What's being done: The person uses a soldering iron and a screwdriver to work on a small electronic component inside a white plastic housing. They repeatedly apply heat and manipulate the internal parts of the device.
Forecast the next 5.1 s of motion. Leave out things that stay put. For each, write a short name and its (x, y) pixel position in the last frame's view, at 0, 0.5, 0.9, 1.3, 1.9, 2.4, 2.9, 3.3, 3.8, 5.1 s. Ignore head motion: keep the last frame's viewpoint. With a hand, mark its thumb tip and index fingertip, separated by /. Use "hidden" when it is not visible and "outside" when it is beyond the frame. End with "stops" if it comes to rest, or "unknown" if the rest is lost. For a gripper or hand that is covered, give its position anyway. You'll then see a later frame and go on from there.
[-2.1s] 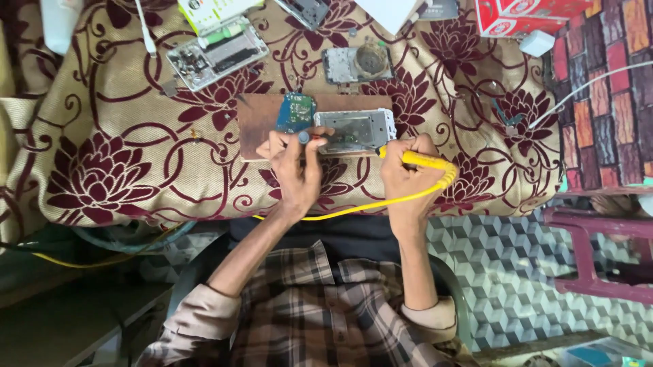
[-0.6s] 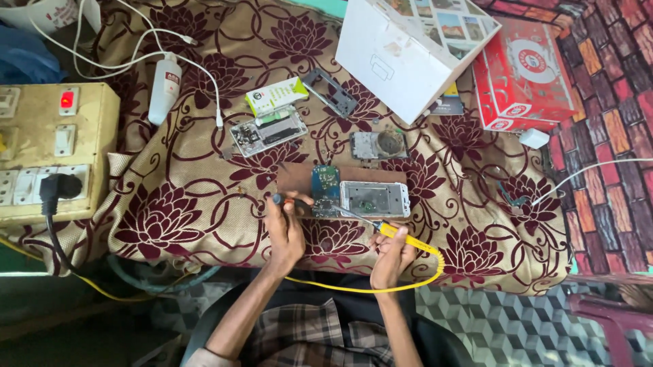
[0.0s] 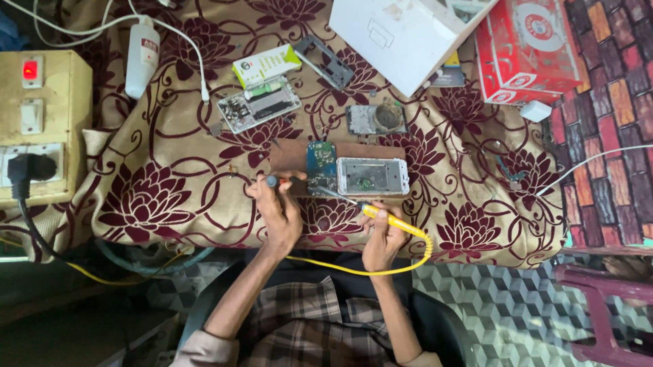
yellow soldering iron: (377, 213) (379, 197) (384, 158) (402, 180) (414, 165) (417, 156) (419, 137) (423, 126) (425, 126) (419, 73)
orange and grey screwdriver: (281, 181) (295, 181) (302, 178) (317, 172) (316, 152) (325, 141) (332, 135) (338, 130) (343, 121) (336, 107)
left hand: (282, 180)/(288, 183) (295, 182)/(304, 180) (302, 182)/(312, 178) (317, 171)/(323, 171) (321, 155)/(324, 154) (329, 141)/(333, 142) (334, 139)/(338, 134) (341, 132)/(346, 132) (346, 121)/(352, 120) (340, 111)/(343, 110)
right hand: (381, 210)/(372, 205) (375, 190)/(376, 200) (376, 152)/(379, 164) (402, 168)/(401, 185) (419, 154)/(410, 168) (423, 146)/(415, 160) (418, 128)/(417, 142) (417, 124)/(415, 119) (421, 115)/(422, 129) (404, 74)/(402, 77)

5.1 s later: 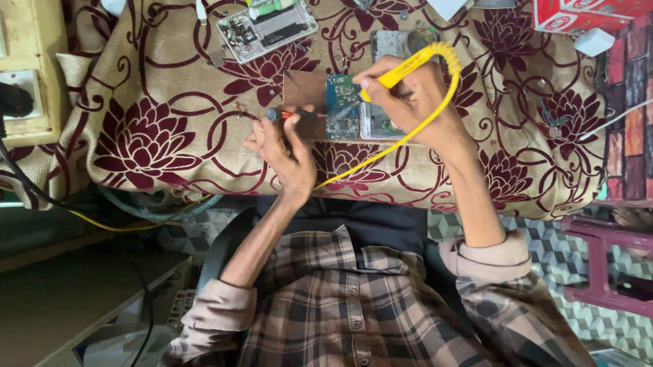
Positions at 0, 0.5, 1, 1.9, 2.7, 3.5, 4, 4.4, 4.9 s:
yellow soldering iron: (383, 83) (397, 71) (403, 66) (412, 79) (405, 104) (476, 171) (517, 148) (491, 159) (473, 172)
orange and grey screwdriver: (285, 114) (293, 111) (296, 110) (294, 117) (294, 124) (306, 115) (383, 131) (379, 134) (371, 147)
left hand: (290, 119)/(295, 118) (297, 114)/(304, 111) (301, 116)/(306, 113) (300, 122)/(305, 121) (300, 128)/(305, 127) (315, 117)/(312, 110) (384, 129)/(386, 128) (377, 131)/(384, 129) (369, 141)/(378, 141)
right hand: (363, 85)/(362, 85) (369, 69)/(386, 87) (392, 56)/(401, 83) (408, 66)/(403, 93) (401, 94)/(392, 110) (491, 168)/(465, 173) (540, 145)/(512, 140) (511, 154)/(493, 146) (489, 168)/(472, 164)

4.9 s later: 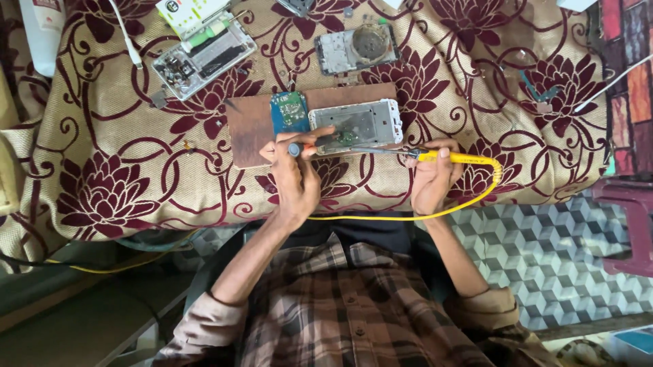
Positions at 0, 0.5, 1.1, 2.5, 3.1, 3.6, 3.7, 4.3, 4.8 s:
yellow soldering iron: (433, 156) (433, 156) (433, 158) (426, 173) (418, 187) (430, 172) (438, 169) (430, 161) (423, 167)
orange and grey screwdriver: (304, 149) (304, 151) (305, 155) (322, 162) (325, 163) (319, 162) (319, 162) (313, 161) (312, 167)
left hand: (303, 143)/(308, 142) (303, 145)/(309, 144) (300, 156)/(309, 149) (312, 160)/(329, 149) (313, 161)/(329, 154) (311, 160)/(327, 152) (310, 160)/(327, 150) (309, 154)/(325, 146) (309, 160)/(323, 154)
right hand: (447, 149)/(431, 146) (447, 151)/(433, 146) (443, 158)/(435, 147) (433, 167)/(425, 161) (421, 184)/(423, 177) (444, 168)/(427, 170) (455, 164)/(436, 167) (446, 158)/(423, 154) (437, 162)/(417, 159)

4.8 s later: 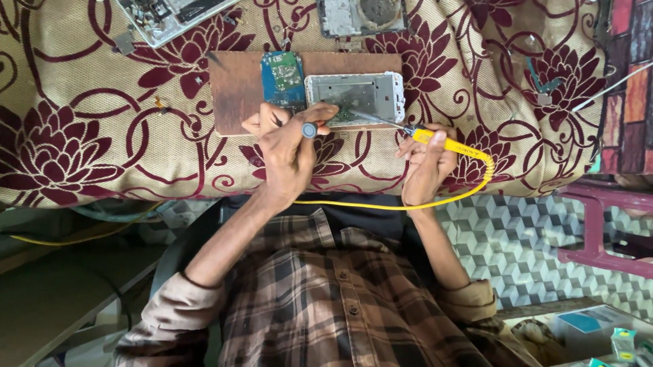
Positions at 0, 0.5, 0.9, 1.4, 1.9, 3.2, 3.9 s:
yellow soldering iron: (428, 139) (425, 151) (428, 155) (431, 155) (440, 152) stops
right hand: (444, 134)/(422, 130) (435, 145)/(428, 144) (437, 149)/(432, 148) (445, 149)/(440, 150) (456, 148)/(443, 146) (450, 146)/(445, 152) (451, 143)/(442, 149)

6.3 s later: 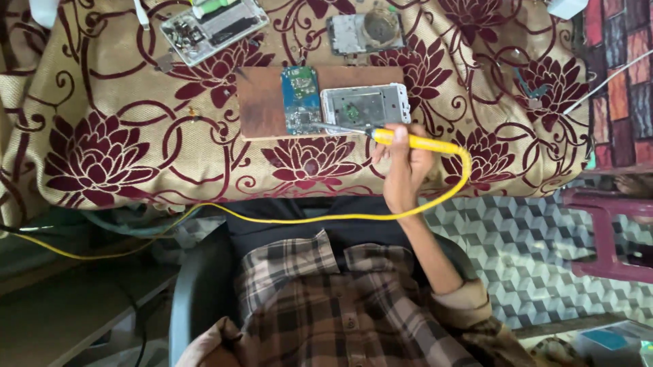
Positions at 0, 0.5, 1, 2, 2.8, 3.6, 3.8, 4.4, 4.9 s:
yellow soldering iron: (390, 137) (370, 110) (361, 93) (347, 77) (369, 131) (330, 83) (312, 64) (355, 128) (352, 126)
orange and grey screwdriver: hidden hidden hidden (242, 97) (239, 103) (237, 103) (236, 103) (234, 99) (204, 103)
right hand: (400, 131)/(386, 130) (376, 98)/(365, 103) (362, 80)/(355, 90) (343, 66)/(347, 81) (379, 120)/(369, 124) (318, 81)/(330, 88) (294, 71)/(310, 75) (349, 119)/(346, 127) (351, 119)/(347, 129)

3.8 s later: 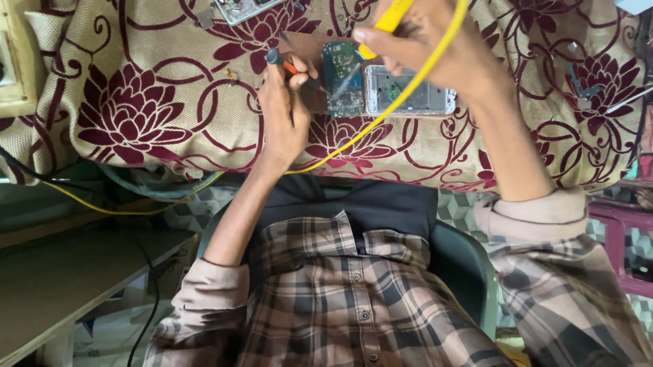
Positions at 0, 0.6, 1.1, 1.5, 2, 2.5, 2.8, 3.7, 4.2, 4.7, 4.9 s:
yellow soldering iron: (380, 33) (410, 106) (407, 104) (428, 114) (413, 120) (411, 110) (409, 61) (415, 72) (410, 107) (402, 114) (402, 115)
orange and grey screwdriver: (289, 67) (288, 63) (258, 64) (282, 66) (293, 66) (290, 60) (288, 59) stops
left hand: (290, 83)/(286, 50) (293, 70)/(291, 49) (269, 64)/(279, 62) (288, 61)/(298, 64) (300, 62)/(305, 67) (295, 61)/(303, 60) (292, 65)/(302, 60) (291, 57)/(301, 55) (292, 54)/(301, 56) (288, 56)/(299, 55) (288, 58)/(299, 57)
right hand: (361, 38)/(374, 44) (406, 96)/(400, 105) (408, 97)/(400, 107) (446, 106)/(422, 101) (431, 110)/(409, 104) (416, 101)/(408, 100) (404, 57)/(410, 72) (420, 55)/(418, 84) (421, 93)/(414, 116) (411, 104)/(405, 116) (412, 106)/(406, 121)

